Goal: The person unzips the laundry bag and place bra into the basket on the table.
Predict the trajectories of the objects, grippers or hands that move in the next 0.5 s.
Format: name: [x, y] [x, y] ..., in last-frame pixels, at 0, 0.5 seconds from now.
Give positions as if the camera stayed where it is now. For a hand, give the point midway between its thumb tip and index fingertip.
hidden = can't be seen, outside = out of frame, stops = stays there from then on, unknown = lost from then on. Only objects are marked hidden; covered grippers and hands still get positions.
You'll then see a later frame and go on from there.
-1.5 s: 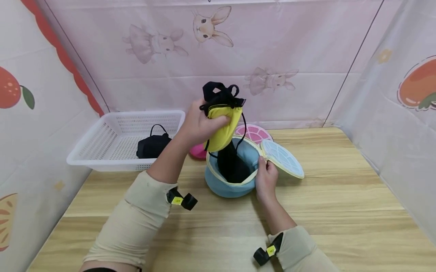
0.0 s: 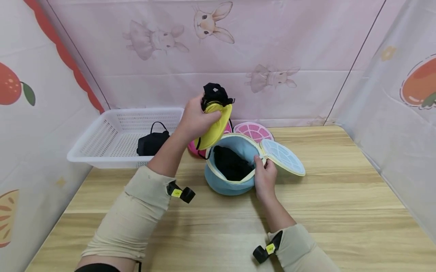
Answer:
yellow bra with black straps: [215, 118] [197, 112]
left hand: [215, 104] [198, 101]

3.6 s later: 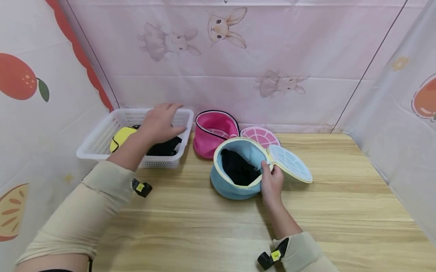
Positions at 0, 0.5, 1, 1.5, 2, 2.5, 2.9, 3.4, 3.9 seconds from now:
black bra: [239, 168] [239, 168] [246, 173] [245, 173] [244, 169] [244, 167] [245, 163] [238, 143] [204, 132]
left hand: [183, 116] [234, 139] [242, 172] [242, 175] [241, 170] [239, 165] [241, 159] [236, 140] [199, 131]

